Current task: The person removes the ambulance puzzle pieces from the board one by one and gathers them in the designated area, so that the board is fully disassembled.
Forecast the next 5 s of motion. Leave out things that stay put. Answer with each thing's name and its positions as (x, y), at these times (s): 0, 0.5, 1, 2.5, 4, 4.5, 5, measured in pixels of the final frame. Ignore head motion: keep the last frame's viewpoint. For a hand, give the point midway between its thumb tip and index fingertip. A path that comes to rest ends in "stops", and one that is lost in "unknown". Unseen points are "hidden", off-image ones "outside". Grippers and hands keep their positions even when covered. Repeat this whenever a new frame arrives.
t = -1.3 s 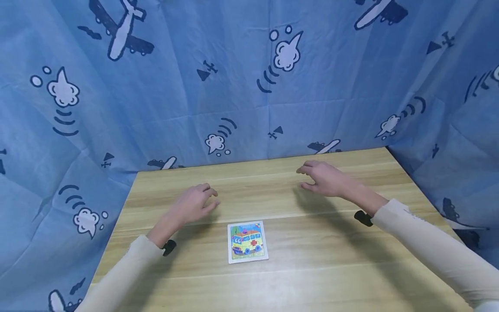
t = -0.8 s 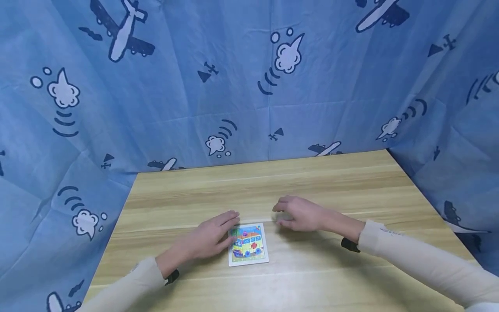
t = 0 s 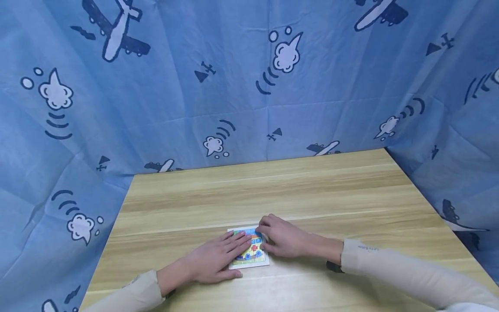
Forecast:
blue and orange corner puzzle piece: (257, 233) (257, 233) (257, 233) (311, 215) (332, 207) stops
right hand: (267, 238) (267, 238) (267, 238) (322, 211) (342, 203) (341, 204) (330, 200)

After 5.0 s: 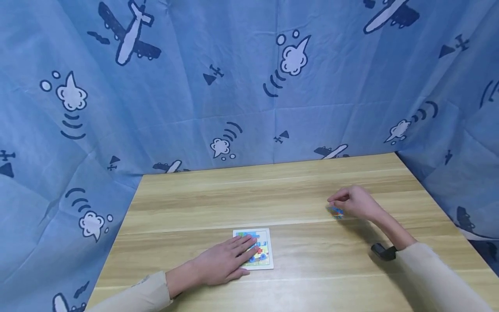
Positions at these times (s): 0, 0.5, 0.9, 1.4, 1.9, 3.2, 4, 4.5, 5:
blue and pink edge puzzle piece: (251, 234) (251, 234) (251, 234) (251, 234) (249, 236) (249, 237) (287, 203) (319, 200) (321, 211)
right hand: (337, 204) (292, 218) (267, 234) (262, 242) (263, 241) (262, 234) (299, 201) (331, 198) (333, 207)

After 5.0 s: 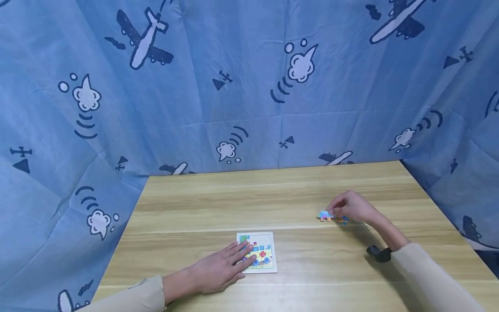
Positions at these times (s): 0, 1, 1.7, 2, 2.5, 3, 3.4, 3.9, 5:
left hand: (258, 266) (258, 266) (255, 245) (253, 239) stops
right hand: (337, 212) (334, 213) (304, 209) (280, 226) (258, 244) (258, 246) (258, 242) (255, 246) (257, 239)

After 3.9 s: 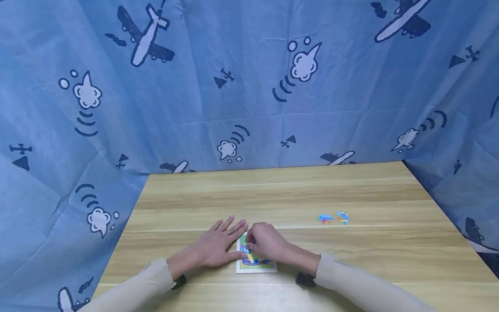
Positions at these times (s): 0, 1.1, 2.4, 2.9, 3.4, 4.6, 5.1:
green corner puzzle piece: (245, 239) (247, 240) (269, 223) (295, 211) (304, 214) (307, 220) (309, 221)
right hand: (256, 245) (257, 238) (282, 218) (306, 205) (316, 210) (317, 216) (309, 214)

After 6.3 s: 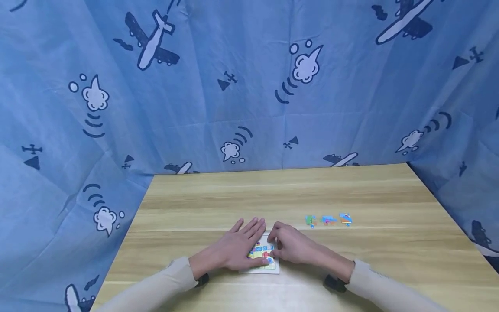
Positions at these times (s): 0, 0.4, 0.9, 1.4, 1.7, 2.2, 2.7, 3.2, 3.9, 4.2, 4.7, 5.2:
yellow puzzle piece with red cross: (268, 251) (268, 251) (267, 251) (268, 252) (268, 252) (277, 239) (298, 231) (332, 231) (351, 235) stops
right hand: (278, 248) (281, 252) (281, 252) (282, 251) (283, 251) (291, 236) (311, 227) (345, 228) (365, 233) stops

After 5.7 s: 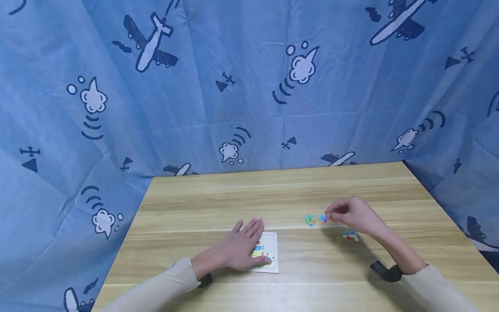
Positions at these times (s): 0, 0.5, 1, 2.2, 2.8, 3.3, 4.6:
yellow puzzle piece with blue window: (258, 250) (258, 250) (258, 250) (257, 250) (257, 251) (258, 249) (311, 222)
left hand: (276, 240) (264, 240) unknown
right hand: (334, 217) (289, 230) (270, 244) (267, 248) (268, 246) (266, 243) (322, 215)

